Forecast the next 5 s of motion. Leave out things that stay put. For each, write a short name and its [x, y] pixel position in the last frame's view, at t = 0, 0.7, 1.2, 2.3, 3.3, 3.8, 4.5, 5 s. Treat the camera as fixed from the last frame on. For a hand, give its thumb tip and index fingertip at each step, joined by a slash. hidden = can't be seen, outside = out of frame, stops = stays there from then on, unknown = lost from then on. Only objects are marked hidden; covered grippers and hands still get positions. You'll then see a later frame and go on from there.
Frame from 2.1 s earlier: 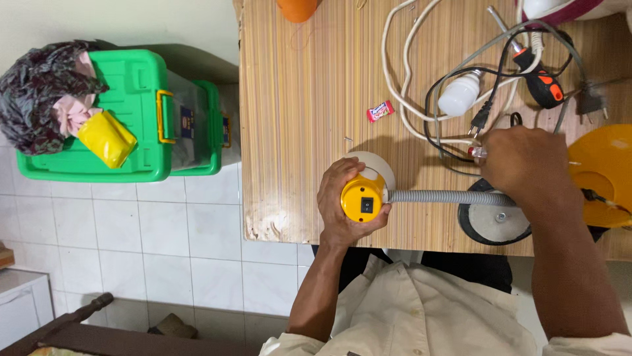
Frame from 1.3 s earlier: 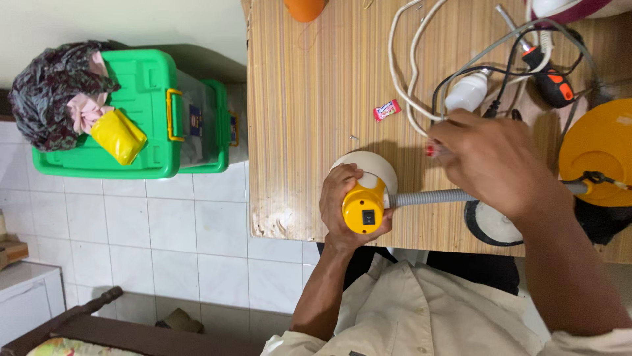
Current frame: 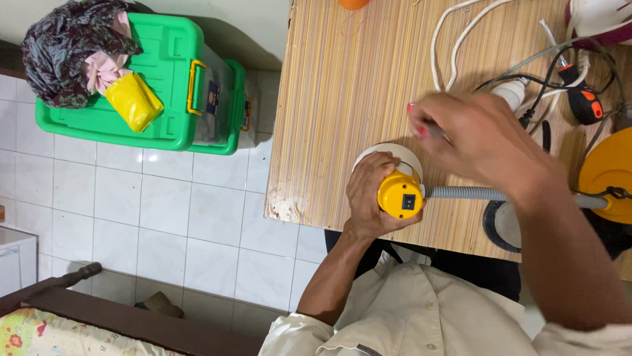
yellow gooseneck desk lamp: [400, 196] [400, 216] [396, 217] [397, 211] [393, 191] [396, 189] stops
clear tester screwdriver with red cap: [429, 132] [453, 206] [430, 151] [447, 233] [417, 196] [402, 178] [432, 193] [417, 188]
left hand: [424, 198]/[394, 166] [430, 218]/[394, 187] [426, 217]/[389, 189] [426, 217]/[390, 183] [425, 207]/[393, 163] [421, 195]/[397, 160] stops
right hand: [415, 131]/[416, 126] [429, 201]/[430, 189] [419, 162]/[428, 155] [420, 257]/[427, 218] [418, 204]/[411, 196] [417, 197]/[399, 175] [403, 185]/[424, 170] [415, 181]/[423, 170]

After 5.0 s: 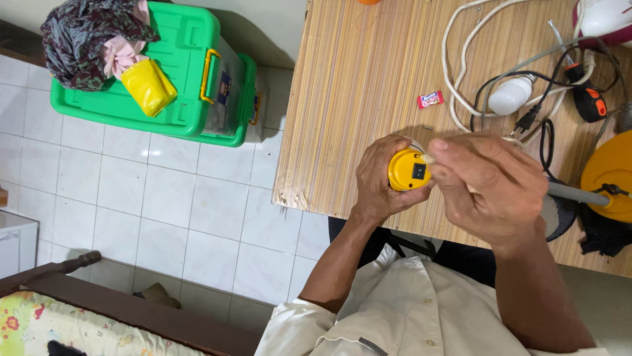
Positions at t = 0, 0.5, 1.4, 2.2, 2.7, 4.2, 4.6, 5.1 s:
left hand: [431, 182]/[405, 144] [431, 182]/[405, 143] [431, 180]/[407, 142] [431, 183]/[407, 142] [426, 181]/[406, 142] [435, 185]/[417, 149] [438, 186]/[419, 150] [432, 176]/[410, 142]
right hand: [427, 154]/[436, 138] [424, 157]/[435, 144] [419, 159]/[433, 152] [414, 153]/[427, 136] [416, 151]/[431, 130] [422, 162]/[433, 151] [433, 163]/[442, 150] [420, 150]/[437, 133]

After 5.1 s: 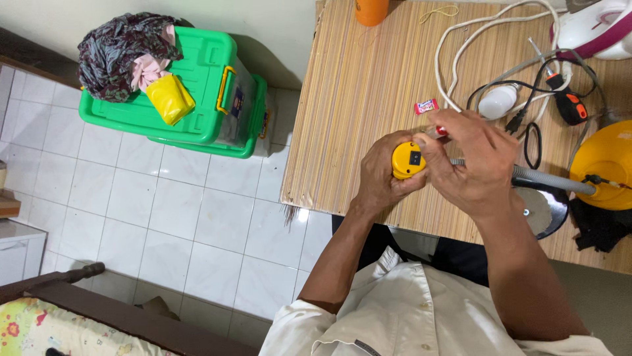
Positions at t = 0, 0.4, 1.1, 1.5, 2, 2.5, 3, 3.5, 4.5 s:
clear tester screwdriver with red cap: [432, 133] hidden hidden hidden [420, 136] [421, 133] [423, 130] [417, 136] [419, 136]
right hand: [415, 132]/[429, 114] [417, 138]/[423, 123] [424, 144]/[432, 126] [418, 141]/[426, 118] [428, 141]/[433, 117] [416, 144]/[419, 112] [410, 132]/[429, 106] [428, 158]/[414, 120] [423, 137]/[419, 113]

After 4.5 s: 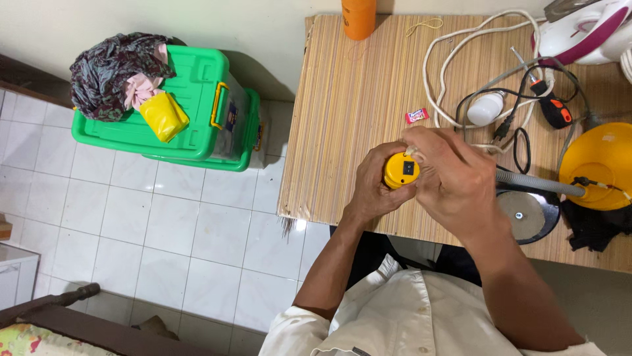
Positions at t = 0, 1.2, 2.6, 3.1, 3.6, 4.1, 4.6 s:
clear tester screwdriver with red cap: [412, 151] [412, 156] [411, 155] [410, 154] [418, 139] [412, 147] [412, 149]
right hand: [416, 152]/[411, 130] [431, 161]/[416, 140] [416, 156]/[408, 131] [415, 157]/[404, 133] [406, 141]/[416, 115] [408, 143]/[413, 130] [411, 151]/[408, 134]

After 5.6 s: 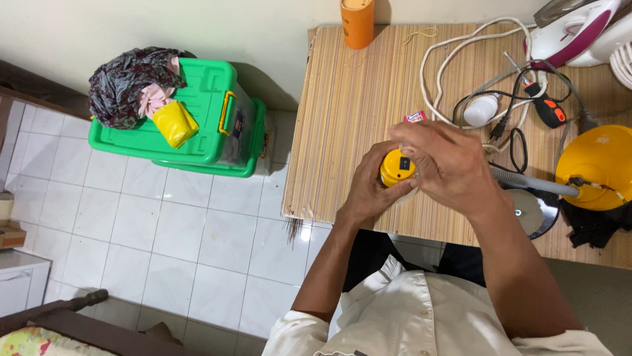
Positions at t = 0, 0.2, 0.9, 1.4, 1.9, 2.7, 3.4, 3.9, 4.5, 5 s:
yellow gooseneck desk lamp: [397, 167] [395, 169] [395, 170] [397, 169] [395, 169] [393, 170] [396, 172] [399, 182] stops
clear tester screwdriver with red cap: [407, 148] [405, 146] [404, 150] [407, 149] [414, 147] [406, 149] [554, 99] hidden hidden [440, 175]
left hand: [416, 186]/[401, 144] [412, 187]/[400, 142] [412, 187]/[398, 145] [414, 187]/[399, 145] [413, 184]/[398, 146] [414, 181]/[397, 148] [416, 180]/[399, 150] [421, 192]/[400, 160] [427, 193]/[399, 157] [425, 188]/[396, 156]
right hand: [407, 147]/[400, 128] [402, 147]/[401, 130] [409, 148]/[402, 134] [413, 145]/[405, 129] [403, 148]/[404, 127] [408, 148]/[402, 131] [557, 117]/[550, 102] [437, 143]/[435, 142] [413, 142]/[417, 141] [421, 176]/[420, 168]

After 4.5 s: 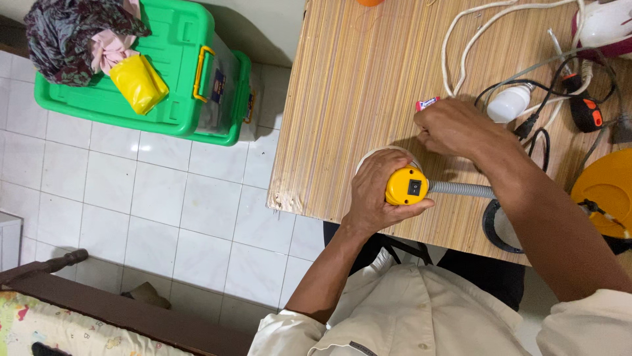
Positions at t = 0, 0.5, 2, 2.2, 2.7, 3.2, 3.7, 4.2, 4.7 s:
clear tester screwdriver with red cap: hidden [461, 201] [472, 213] [471, 206] [471, 206] [470, 211] [439, 214] hidden hidden
left hand: [436, 206]/[410, 162] [435, 201]/[407, 162] [418, 212]/[409, 163] [418, 209]/[407, 164] [417, 210]/[407, 164] [419, 210]/[408, 165] [421, 209]/[407, 164] [425, 210]/[404, 164] [429, 213]/[404, 165]
right hand: [424, 136]/[430, 134] [436, 197]/[438, 189] [521, 220]/[511, 203] [509, 214]/[502, 197] [508, 214]/[502, 195] [506, 219]/[498, 201] [460, 222]/[462, 203] [398, 229]/[408, 202] [408, 229]/[407, 213]

